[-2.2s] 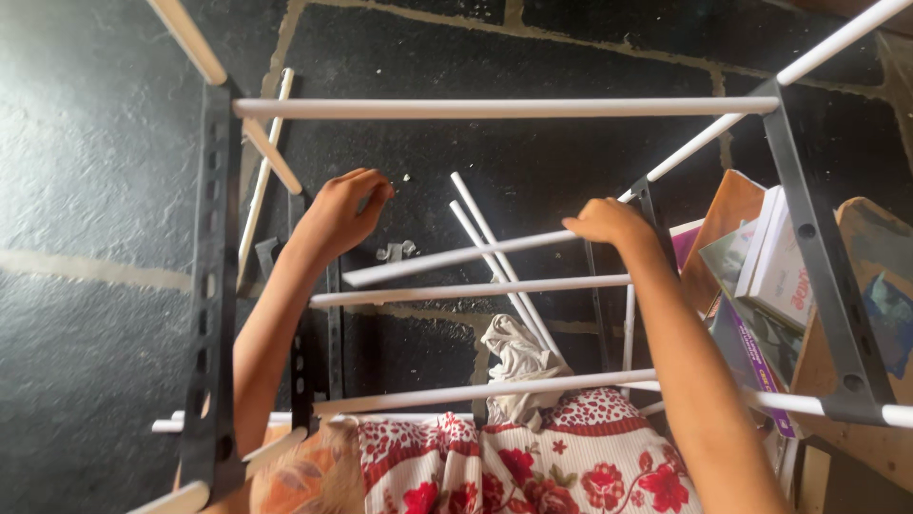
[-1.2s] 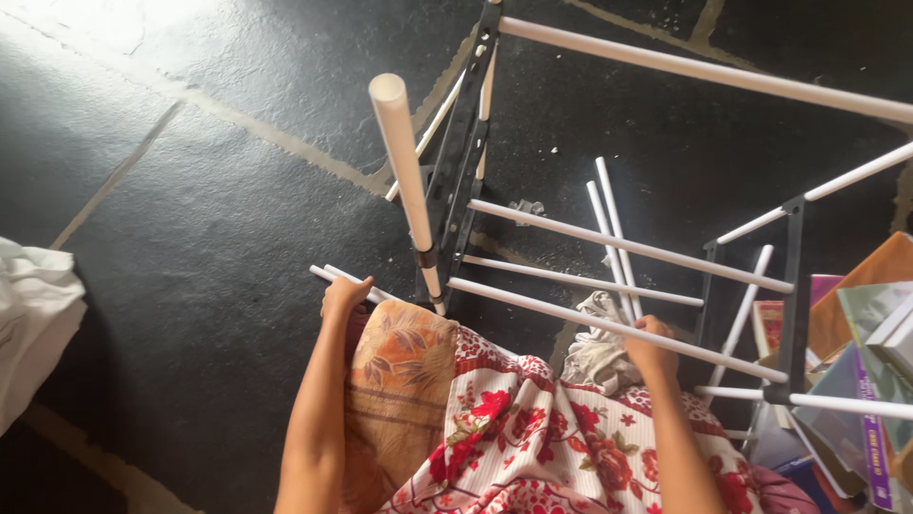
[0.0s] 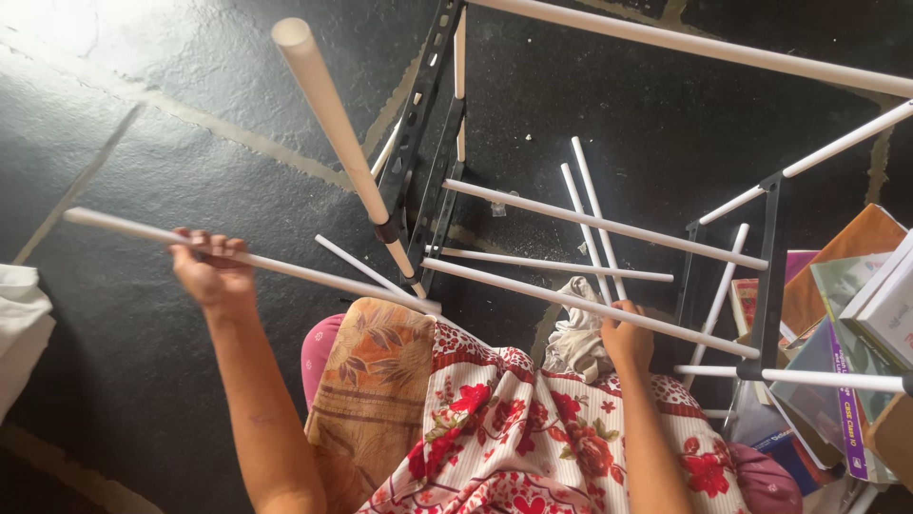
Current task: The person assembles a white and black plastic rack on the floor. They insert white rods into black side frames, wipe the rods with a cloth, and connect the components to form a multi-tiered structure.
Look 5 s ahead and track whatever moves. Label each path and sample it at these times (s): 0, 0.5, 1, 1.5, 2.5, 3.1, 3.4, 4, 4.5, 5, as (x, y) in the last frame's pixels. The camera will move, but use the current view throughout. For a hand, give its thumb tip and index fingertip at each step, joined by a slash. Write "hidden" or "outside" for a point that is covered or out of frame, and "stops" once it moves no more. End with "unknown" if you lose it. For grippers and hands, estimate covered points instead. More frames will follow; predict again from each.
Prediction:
white and black plastic rack: (599, 214) (599, 214) (599, 214) (599, 214) (617, 196) (603, 192) (603, 196) (601, 198) (613, 198) (608, 205)
white plastic rod: (253, 261) (372, 291) (373, 269) (410, 294) (465, 300) stops
white plastic rod: (407, 297) (419, 308) (426, 286) (576, 335) (638, 172) (649, 153) (634, 148) (631, 144) (636, 145) (630, 140)
left hand: (175, 251)/(191, 239) (347, 264)/(345, 268) (357, 254)/(357, 255) (391, 265)/(396, 272) (406, 256)/(406, 256) (412, 262)/(411, 257) (413, 263)/(413, 258) (416, 262)/(415, 257) (414, 128)/(417, 128) (473, 127)/(462, 93)
right hand: (607, 312)/(614, 307) (464, 334)/(466, 323) (482, 321)/(482, 307) (699, 415)/(688, 391) (715, 219)/(714, 205) (732, 191)/(725, 181) (726, 187)/(718, 178) (725, 182)/(721, 171) (707, 171)/(701, 164) (652, 161)/(681, 163)

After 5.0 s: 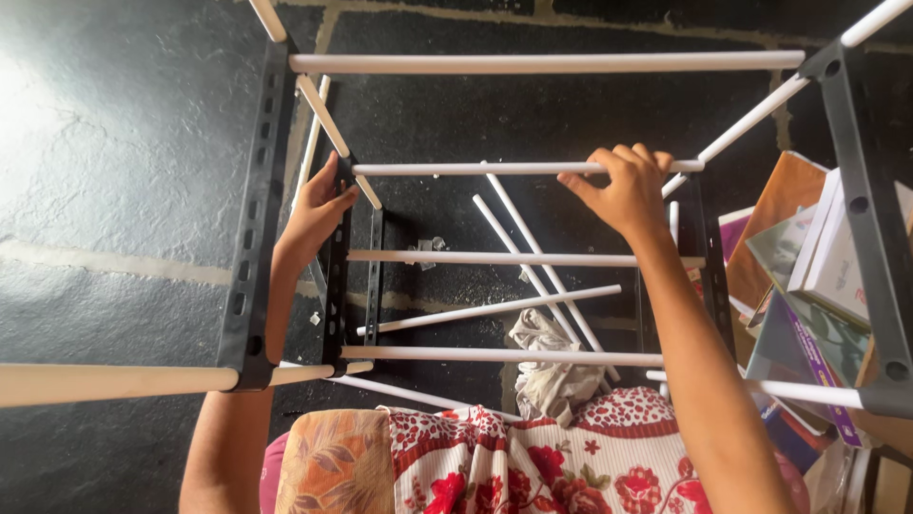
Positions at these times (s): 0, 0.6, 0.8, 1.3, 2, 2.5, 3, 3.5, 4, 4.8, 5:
white plastic rod: (528, 168) (521, 170) (518, 167) (513, 169) (515, 171) (510, 173) (518, 173) stops
left hand: (356, 190)/(335, 152) (352, 191)/(330, 155) (351, 188)/(329, 152) (352, 186)/(359, 161) (358, 180)/(359, 157) (353, 188)/(354, 158) (354, 186)/(332, 156) (359, 186)/(343, 163) (361, 189)/(351, 171) (375, 196)/(343, 161) (350, 187)/(335, 166)
right hand: (559, 181)/(591, 174) (554, 181)/(599, 192) (555, 178)/(597, 188) (553, 181)/(594, 190) (553, 181)/(596, 191) (553, 184)/(599, 195) (553, 184)/(596, 194) (639, 149)/(648, 158) (712, 186)/(692, 183) (708, 184)/(697, 182) (725, 181)/(717, 173)

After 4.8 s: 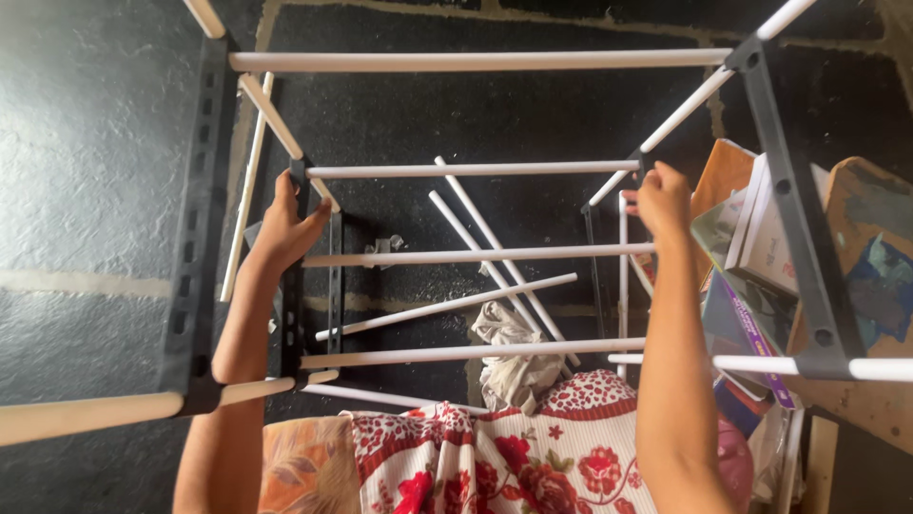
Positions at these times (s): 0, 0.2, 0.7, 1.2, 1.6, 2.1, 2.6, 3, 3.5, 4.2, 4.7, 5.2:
left hand: (330, 204)/(295, 170) (305, 196)/(289, 176) (290, 163)/(314, 191) (143, 232)/(148, 211) (403, 407)/(387, 376) (680, 100)/(702, 64) (687, 88)/(719, 64) (708, 88)/(729, 73) (708, 90)/(725, 79) (711, 87)/(729, 77) (703, 98)/(726, 79) (457, 300)/(430, 263)
right hand: (652, 177)/(642, 176) (668, 174)/(660, 167) (656, 160)/(645, 162) (659, 193)/(677, 169) (893, 219)/(901, 188) outside (748, 93)/(738, 66) (765, 80)/(739, 70) (754, 78)/(732, 64) (751, 76)/(731, 61) (753, 75)/(730, 59) (756, 77)/(731, 68)

